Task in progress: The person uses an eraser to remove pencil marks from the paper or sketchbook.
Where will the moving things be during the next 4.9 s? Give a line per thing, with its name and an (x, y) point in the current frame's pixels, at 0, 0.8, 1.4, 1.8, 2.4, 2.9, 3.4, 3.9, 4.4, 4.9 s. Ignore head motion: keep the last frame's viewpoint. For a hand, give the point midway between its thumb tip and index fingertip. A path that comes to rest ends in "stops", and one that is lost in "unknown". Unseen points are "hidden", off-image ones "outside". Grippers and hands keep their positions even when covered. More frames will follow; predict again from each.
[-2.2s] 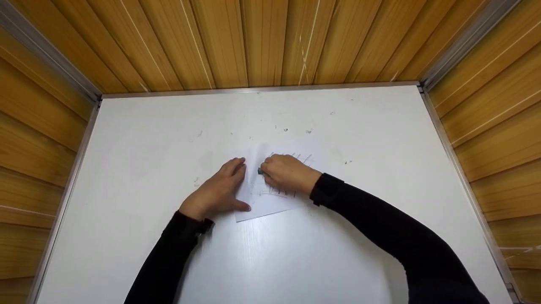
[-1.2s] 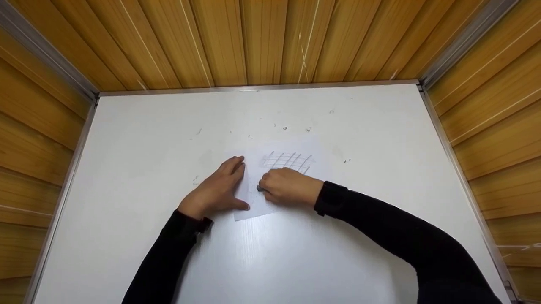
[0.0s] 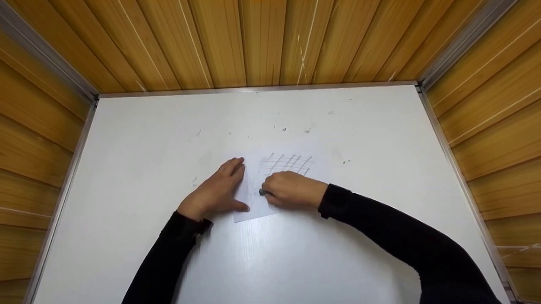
small blue-grey eraser: (263, 192) (269, 170) (271, 168) (264, 193) (268, 191) (272, 189) (267, 189) (270, 179) (266, 177) (266, 172)
right hand: (273, 197) (279, 179) (279, 176) (275, 197) (278, 197) (285, 193) (279, 196) (282, 187) (276, 186) (276, 181)

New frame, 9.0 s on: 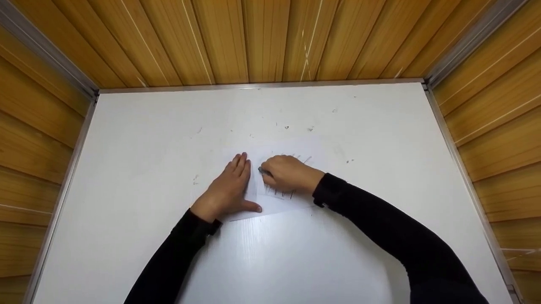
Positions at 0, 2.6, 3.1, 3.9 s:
small blue-grey eraser: (261, 170) (260, 175) (261, 167) (258, 194)
right hand: (273, 173) (268, 186) (266, 182) (270, 198)

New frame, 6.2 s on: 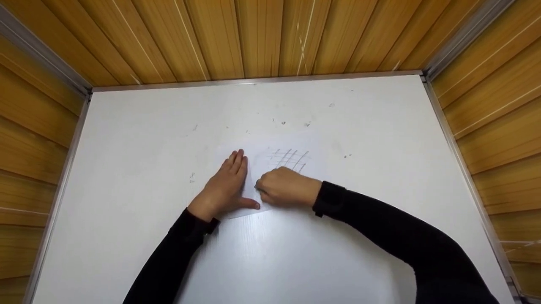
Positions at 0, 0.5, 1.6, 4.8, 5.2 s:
small blue-grey eraser: (257, 187) (252, 190) (263, 173) (282, 147) (276, 162)
left hand: (256, 184) (256, 184) (252, 182) (244, 182) (243, 181)
right hand: (268, 193) (262, 196) (276, 182) (290, 158) (289, 171)

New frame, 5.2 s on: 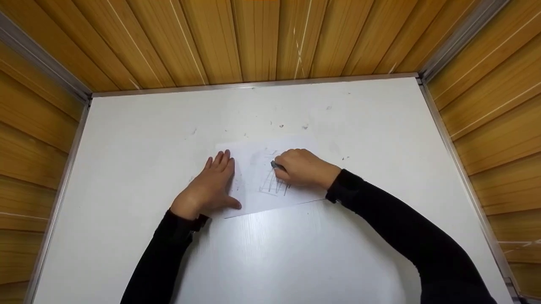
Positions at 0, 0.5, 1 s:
small blue-grey eraser: (275, 165) (266, 174) (267, 169)
left hand: (241, 184) (262, 182) (262, 186)
right hand: (287, 173) (278, 183) (277, 178)

